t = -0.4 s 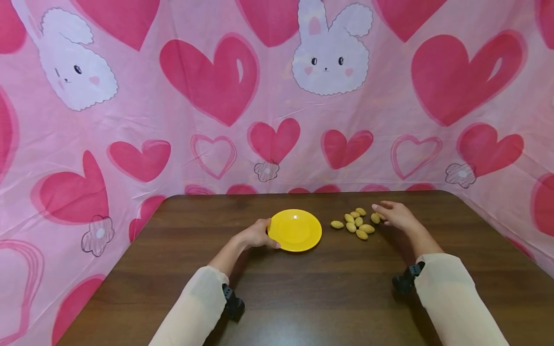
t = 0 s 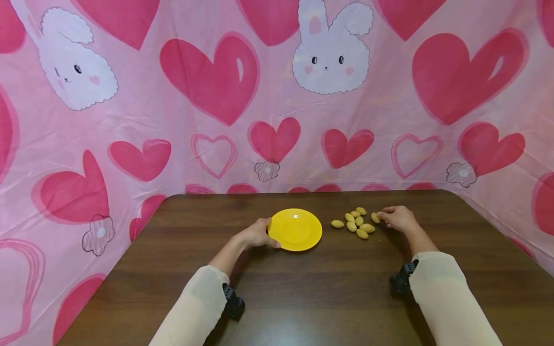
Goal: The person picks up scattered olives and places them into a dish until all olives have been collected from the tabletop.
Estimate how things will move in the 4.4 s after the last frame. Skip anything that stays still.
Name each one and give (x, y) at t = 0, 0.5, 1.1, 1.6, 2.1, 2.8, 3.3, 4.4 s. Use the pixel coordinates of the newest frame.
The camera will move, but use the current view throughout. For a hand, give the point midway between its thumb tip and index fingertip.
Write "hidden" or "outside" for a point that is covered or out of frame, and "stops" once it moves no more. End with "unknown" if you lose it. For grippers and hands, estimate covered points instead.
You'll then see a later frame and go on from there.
yellow-green olive: (381, 215) (381, 215) (375, 210) (369, 205) (358, 202) (333, 199) (320, 201) (292, 209)
right hand: (384, 214) (383, 216) (379, 212) (372, 205) (361, 202) (336, 199) (322, 202) (293, 210)

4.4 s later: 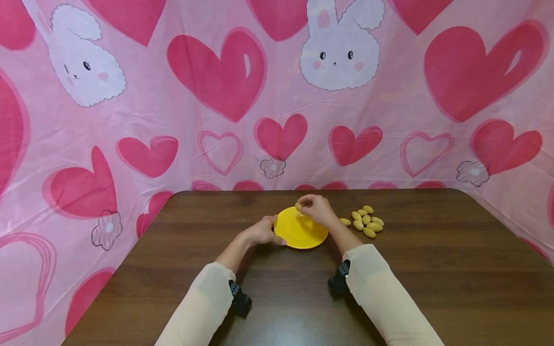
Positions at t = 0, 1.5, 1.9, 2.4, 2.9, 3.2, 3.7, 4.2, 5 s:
yellow-green olive: (299, 207) (289, 221) stops
right hand: (299, 208) (286, 223) (286, 223) (289, 221) (301, 218) (313, 213) (331, 203) (350, 196) (374, 201)

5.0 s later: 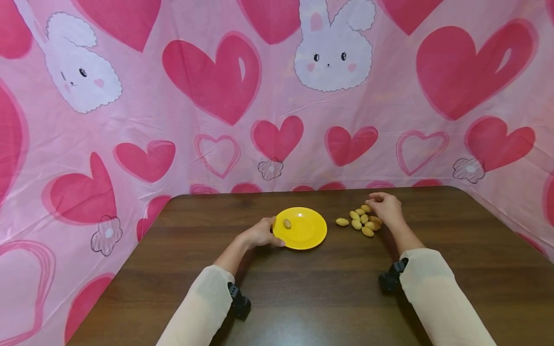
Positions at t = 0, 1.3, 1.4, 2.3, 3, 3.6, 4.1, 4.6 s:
yellow-green olive: (365, 209) (365, 208) (365, 208) (365, 207) (362, 204) (347, 198) (335, 198) (324, 200)
right hand: (371, 200) (372, 209) (372, 210) (371, 210) (367, 205) (352, 201) (339, 200) (328, 201)

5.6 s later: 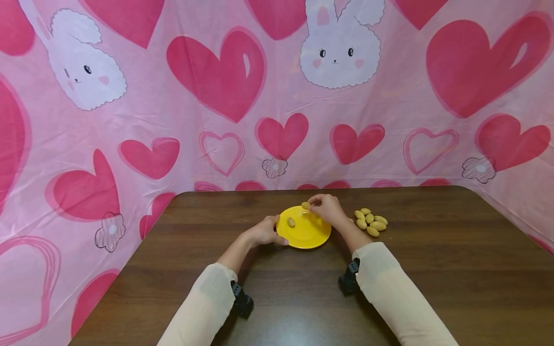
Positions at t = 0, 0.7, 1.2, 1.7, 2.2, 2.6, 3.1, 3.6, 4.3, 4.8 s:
yellow-green olive: (306, 206) (301, 210) (298, 214) stops
right hand: (310, 207) (303, 212) (300, 215) (300, 216) (299, 217) (300, 217) (300, 217) (301, 215) (309, 211) (321, 209)

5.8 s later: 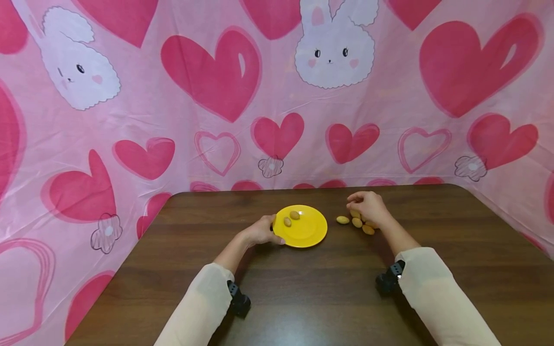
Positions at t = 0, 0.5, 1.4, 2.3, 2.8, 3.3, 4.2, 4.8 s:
yellow-green olive: (361, 210) (361, 210) (360, 209) (359, 209) (359, 207) (357, 204) (338, 202) (323, 201)
right hand: (350, 204) (360, 204) (364, 206) (363, 210) (363, 207) (361, 204) (341, 202) (325, 202)

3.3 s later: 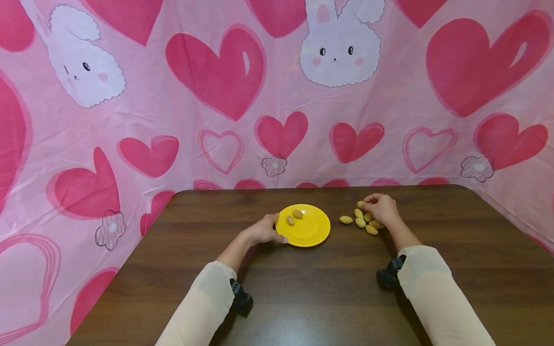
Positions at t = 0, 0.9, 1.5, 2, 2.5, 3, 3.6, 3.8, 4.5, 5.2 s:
yellow-green olive: (361, 204) (341, 202) (326, 201) (317, 201) (310, 204) (307, 208) (307, 211) stops
right hand: (365, 204) (345, 202) (329, 202) (319, 201) (311, 205) (308, 209) stops

